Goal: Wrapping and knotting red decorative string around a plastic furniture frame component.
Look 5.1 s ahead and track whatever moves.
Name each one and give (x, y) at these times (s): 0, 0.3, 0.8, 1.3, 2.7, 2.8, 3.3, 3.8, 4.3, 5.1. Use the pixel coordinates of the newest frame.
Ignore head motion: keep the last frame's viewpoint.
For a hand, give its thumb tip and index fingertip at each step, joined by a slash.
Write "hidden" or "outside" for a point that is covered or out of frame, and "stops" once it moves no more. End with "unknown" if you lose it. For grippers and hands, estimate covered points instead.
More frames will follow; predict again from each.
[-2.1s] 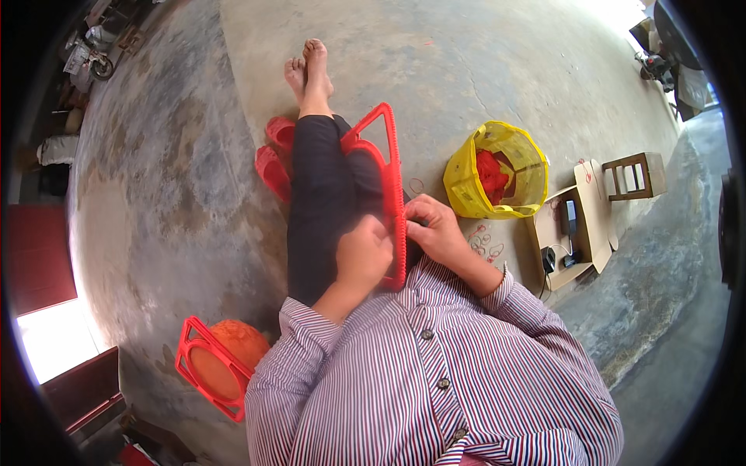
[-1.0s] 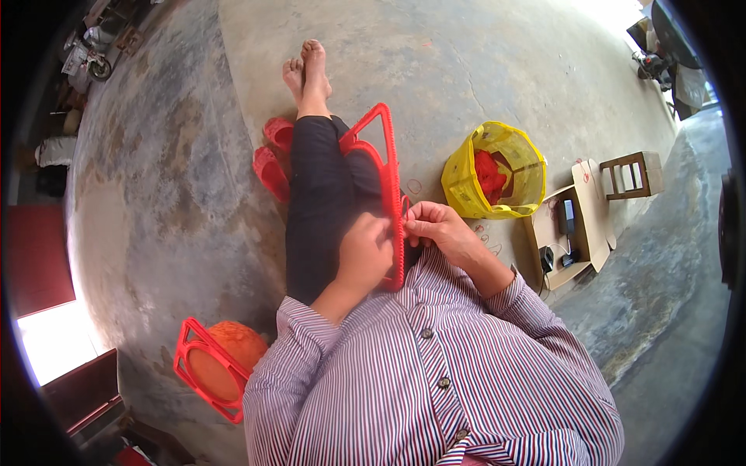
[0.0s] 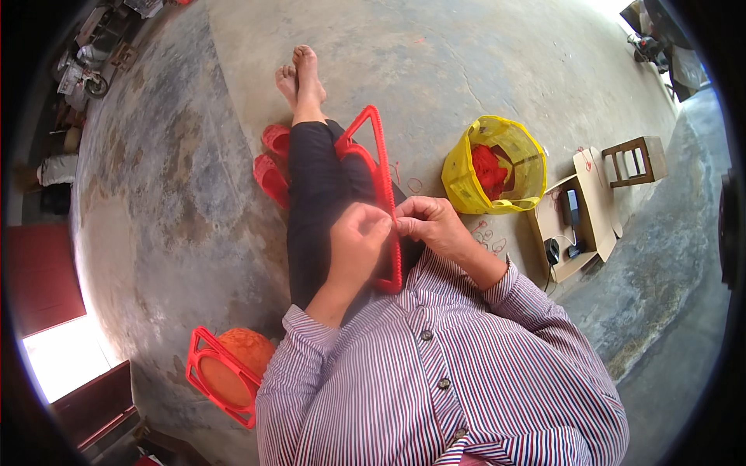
red string-wrapped square frame with inner ring: (378, 198) (378, 200) (371, 197) (304, 203) (357, 180) (360, 183) (353, 196) (349, 190) (339, 206) (344, 212)
piece of red string: (394, 218) (423, 210) (422, 212) (323, 190) hidden hidden hidden hidden hidden hidden
left hand: (384, 221)/(384, 218) (381, 226)/(382, 200) (375, 215)/(383, 207) (269, 203)/(307, 190) (218, 244)/(260, 235) (220, 247)/(263, 240) (261, 267)/(274, 261) (291, 322)/(286, 295) (259, 297)/(270, 279) (227, 283)/(263, 276)
right hand: (396, 222)/(393, 219) (441, 190)/(439, 196) (478, 174)/(472, 171) (444, 210)/(440, 214) (364, 297)/(390, 275) (364, 295)/(390, 274) (361, 284)/(387, 266) (373, 284)/(396, 265) (374, 309)/(394, 286) (385, 311)/(402, 288)

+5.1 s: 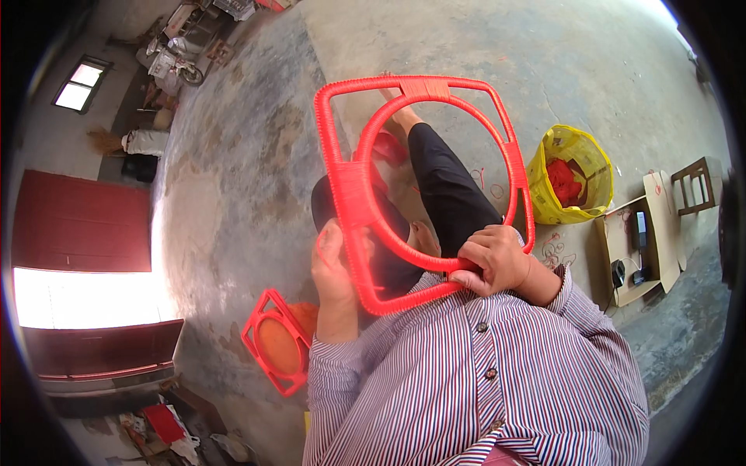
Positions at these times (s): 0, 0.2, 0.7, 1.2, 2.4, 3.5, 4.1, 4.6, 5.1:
red string-wrapped square frame with inner ring: (431, 182) (435, 178) (415, 160) (371, 181) (389, 218) (405, 187) (396, 188) (395, 187) (388, 191)
piece of red string: hidden (333, 294) (414, 237) (478, 189) (471, 226) (473, 179) hidden hidden (483, 195)
red-handled scissors: hidden hidden hidden hidden (529, 248) (523, 261) (508, 257) (500, 250) (472, 238)
left hand: (322, 223)/(354, 226) (320, 227)/(356, 204) (387, 204)/(420, 193) (447, 200)/(446, 191) (452, 224)/(455, 236) (429, 199)/(439, 200) (441, 200)/(445, 194) (444, 198)/(449, 190) (446, 208)/(447, 197)
right hand: (454, 280)/(472, 262) (456, 280)/(475, 262) (465, 262)/(469, 236) (494, 224)/(483, 208) (527, 212)/(526, 219) (519, 266)/(526, 268) (509, 261)/(508, 263) (518, 258)/(509, 270) (473, 256)/(484, 235)

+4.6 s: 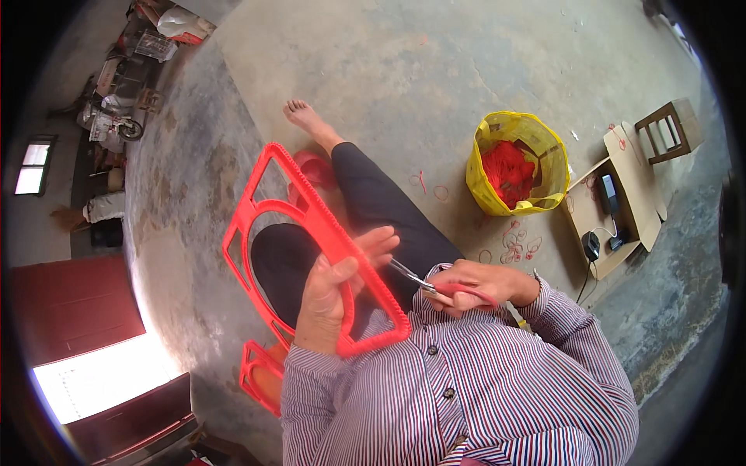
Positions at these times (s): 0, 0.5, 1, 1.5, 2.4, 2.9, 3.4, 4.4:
red string-wrapped square frame with inner ring: (303, 262) (302, 263) (304, 261) (303, 251) (254, 291) (260, 309) (263, 306) (273, 298)
piece of red string: hidden (393, 257) (401, 252) (408, 248) (379, 251) stops
red-handled scissors: (437, 288) (406, 279) (405, 258) (442, 197) hidden hidden hidden hidden
left hand: (356, 261)/(364, 245) (364, 265)/(366, 248) (372, 251)/(376, 244) (394, 258)/(399, 234) (349, 308)/(344, 295) (357, 323)/(353, 305) (349, 344)/(342, 327) (321, 271)/(339, 270)
right hand: (450, 308)/(451, 305) (407, 303)/(419, 272) (407, 283)/(409, 279) (441, 211)/(449, 220) (462, 212)/(463, 215) (334, 277)/(335, 279) (319, 258)/(313, 253) (359, 277)/(353, 279)

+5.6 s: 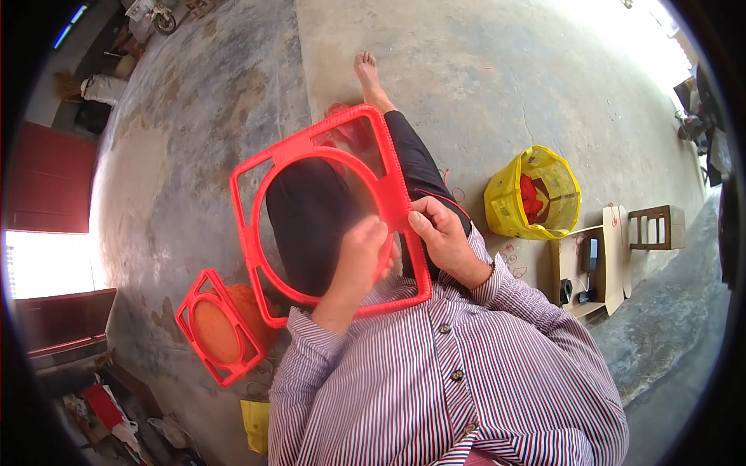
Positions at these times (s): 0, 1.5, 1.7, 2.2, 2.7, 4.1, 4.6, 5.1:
red string-wrapped square frame with inner ring: (324, 224) (314, 216) (311, 214) (257, 191) (289, 216) (302, 219) (311, 215) (321, 220)
left hand: (382, 222)/(394, 231) (326, 154)/(330, 142) (330, 135)/(334, 125) (359, 167)/(359, 155) (384, 244)/(376, 237) (394, 258)/(387, 250) (396, 258)/(388, 251) (395, 251)/(381, 243)
right hand: (411, 215)/(406, 214) (437, 187)/(433, 206) (440, 192)/(436, 211) (411, 240)/(396, 233) (405, 186)/(391, 191) (429, 130)/(405, 146) (437, 132)/(412, 148) (404, 187)/(394, 192)

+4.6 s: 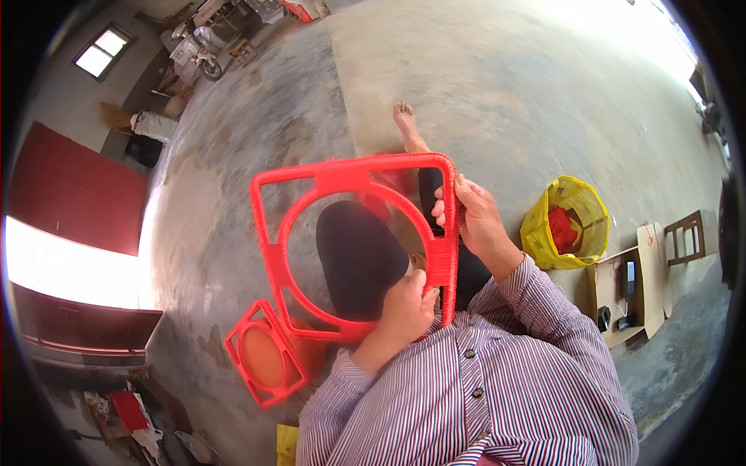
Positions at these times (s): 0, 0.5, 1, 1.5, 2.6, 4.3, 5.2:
red string-wrapped square frame with inner ring: (356, 252) (367, 257) (341, 266) (267, 340) (241, 356) (267, 352) (268, 353)
left hand: (432, 290)/(424, 284) (431, 285)/(419, 278) (390, 291)/(377, 293) (289, 338)/(285, 344) (276, 367)/(270, 368) (310, 373)/(300, 370) (316, 373)/(307, 368)
right hand: (460, 175)/(440, 191) (439, 227)/(430, 232) (460, 218)/(446, 226) stops

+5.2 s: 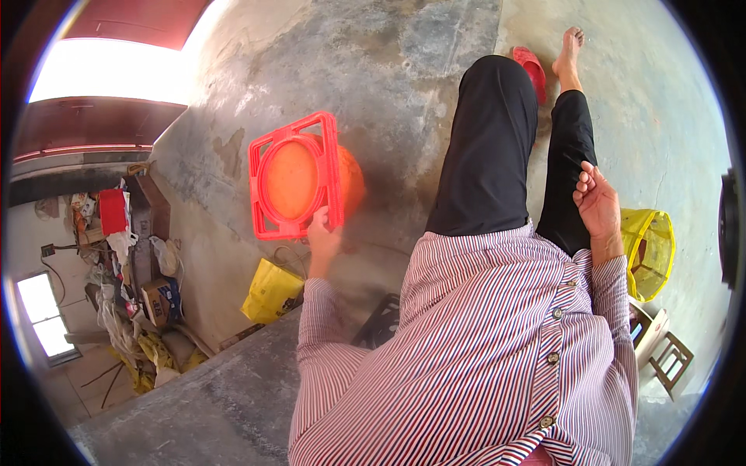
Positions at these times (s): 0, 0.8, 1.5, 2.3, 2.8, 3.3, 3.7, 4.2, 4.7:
left hand: (340, 222)/(332, 212) (341, 224)/(332, 213) (339, 231)/(330, 208) (367, 251)/(357, 236) (359, 253)/(364, 252) (307, 220)/(283, 235) (311, 218)/(291, 235) (309, 238)/(304, 247) (383, 266)/(383, 261)

